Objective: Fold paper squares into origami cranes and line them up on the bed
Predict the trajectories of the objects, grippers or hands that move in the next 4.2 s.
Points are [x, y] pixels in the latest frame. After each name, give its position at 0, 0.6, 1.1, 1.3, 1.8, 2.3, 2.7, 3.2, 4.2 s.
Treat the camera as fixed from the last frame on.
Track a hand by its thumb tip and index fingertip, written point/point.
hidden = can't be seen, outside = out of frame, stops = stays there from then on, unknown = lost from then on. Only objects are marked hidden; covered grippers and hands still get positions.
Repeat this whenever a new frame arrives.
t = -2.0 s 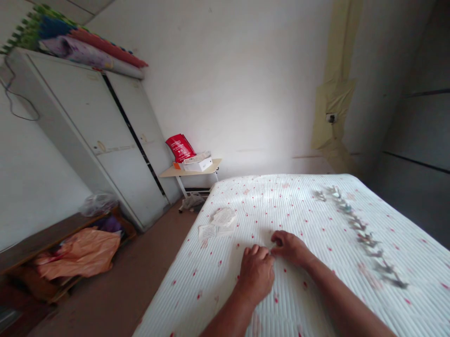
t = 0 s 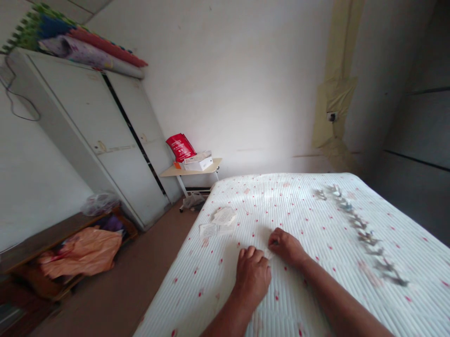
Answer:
left hand: [268, 266]/[269, 269] [257, 249]/[260, 248] [262, 249]/[262, 247] [257, 247]/[261, 246] [266, 256]/[262, 249] [257, 252]/[260, 250] [267, 253]/[261, 250] [259, 251]/[261, 250] [261, 252]/[263, 248]

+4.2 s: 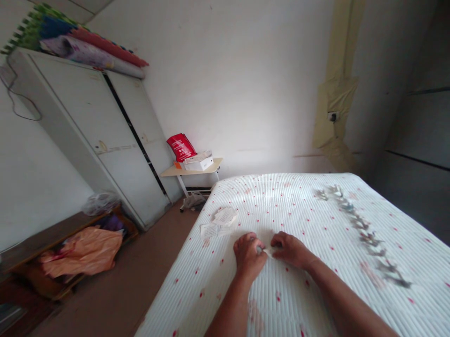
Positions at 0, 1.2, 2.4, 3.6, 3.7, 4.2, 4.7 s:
small folded white paper: [269, 251] [267, 243] [262, 244] stops
left hand: [262, 253]/[264, 249] [262, 244]/[264, 240] [262, 240]/[261, 239] [258, 242]/[259, 235] stops
right hand: [277, 253]/[273, 249] [276, 241]/[270, 242] [266, 244]/[267, 243] [269, 250]/[262, 242] [268, 250]/[263, 242] stops

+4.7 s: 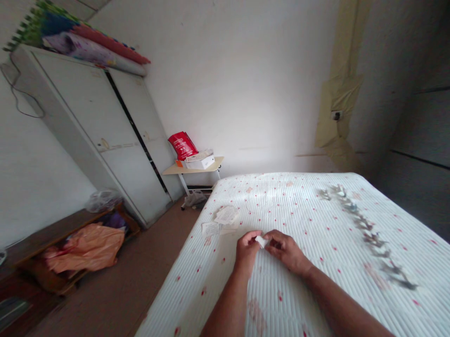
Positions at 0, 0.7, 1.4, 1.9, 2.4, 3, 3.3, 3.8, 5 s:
left hand: [262, 242]/[261, 232] [262, 240]/[264, 233] [260, 241]/[262, 233] [259, 241]/[261, 232] [259, 242]/[262, 233] [263, 241]/[262, 233] [263, 242]/[263, 235] [263, 241]/[265, 236] [265, 239]/[268, 242]

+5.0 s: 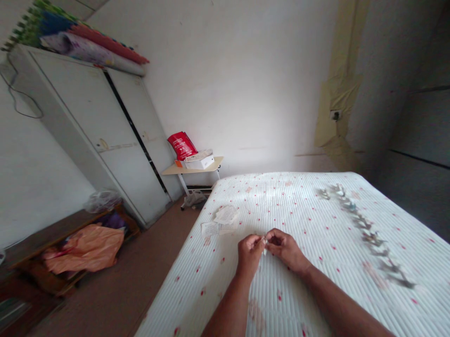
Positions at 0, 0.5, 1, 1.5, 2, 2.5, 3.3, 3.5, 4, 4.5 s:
left hand: [264, 239]/[267, 242] [264, 246]/[266, 235] [261, 245]/[266, 235] [263, 245]/[268, 235] [264, 247]/[269, 236] [266, 244]/[268, 237] [264, 248]/[269, 246] [264, 248]/[270, 244] [258, 245]/[262, 234] [260, 249]/[266, 240]
right hand: [264, 243]/[268, 243] [266, 241]/[268, 241] [268, 242]/[262, 239] [269, 240]/[265, 242] [267, 239]/[265, 241] [267, 240]/[266, 239] [269, 239]/[268, 242] [269, 239]/[269, 242] [270, 238]/[272, 239] [274, 239]/[274, 244]

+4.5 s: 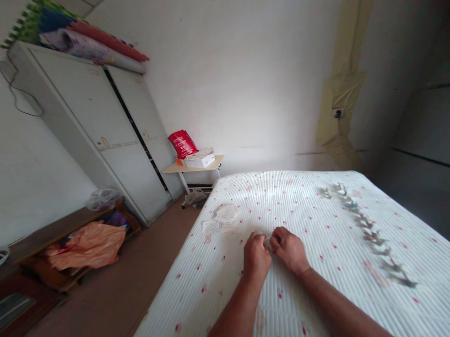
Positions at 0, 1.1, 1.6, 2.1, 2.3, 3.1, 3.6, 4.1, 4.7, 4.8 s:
left hand: [261, 247]/[267, 238] [268, 248]/[267, 252] [268, 248]/[268, 250] [269, 241]/[271, 243] [262, 232]/[270, 236] [265, 235]/[265, 234] [265, 236]/[266, 237] [263, 238]/[265, 238] stops
right hand: [275, 237]/[274, 242] [269, 238]/[270, 243] [268, 238]/[269, 241] [266, 236]/[270, 241] [268, 234]/[270, 239] [266, 234]/[271, 240] [267, 235]/[269, 243] [266, 239]/[268, 244] stops

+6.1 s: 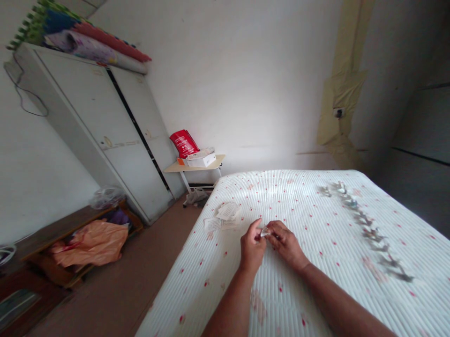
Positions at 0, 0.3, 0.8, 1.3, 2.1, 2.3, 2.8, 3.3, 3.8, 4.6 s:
small folded white paper: [265, 234] [265, 234] [266, 234] [267, 237] [268, 241] [269, 244] [268, 244] [266, 237] [268, 240] [268, 244]
left hand: [263, 238]/[262, 219] [264, 239]/[260, 219] [267, 241]/[261, 220] [271, 244]/[260, 218] [270, 244]/[263, 221] [269, 247]/[266, 226] [263, 242]/[263, 228] [264, 238]/[264, 241] [265, 240]/[265, 247] [263, 240]/[264, 249]
right hand: [268, 234]/[266, 235] [267, 236]/[267, 238] [268, 235]/[266, 239] [269, 237]/[267, 229] [270, 239]/[270, 235] [272, 242]/[273, 240] [272, 242]/[273, 240] [270, 236]/[272, 237] [268, 237]/[270, 240] [269, 239]/[268, 241]

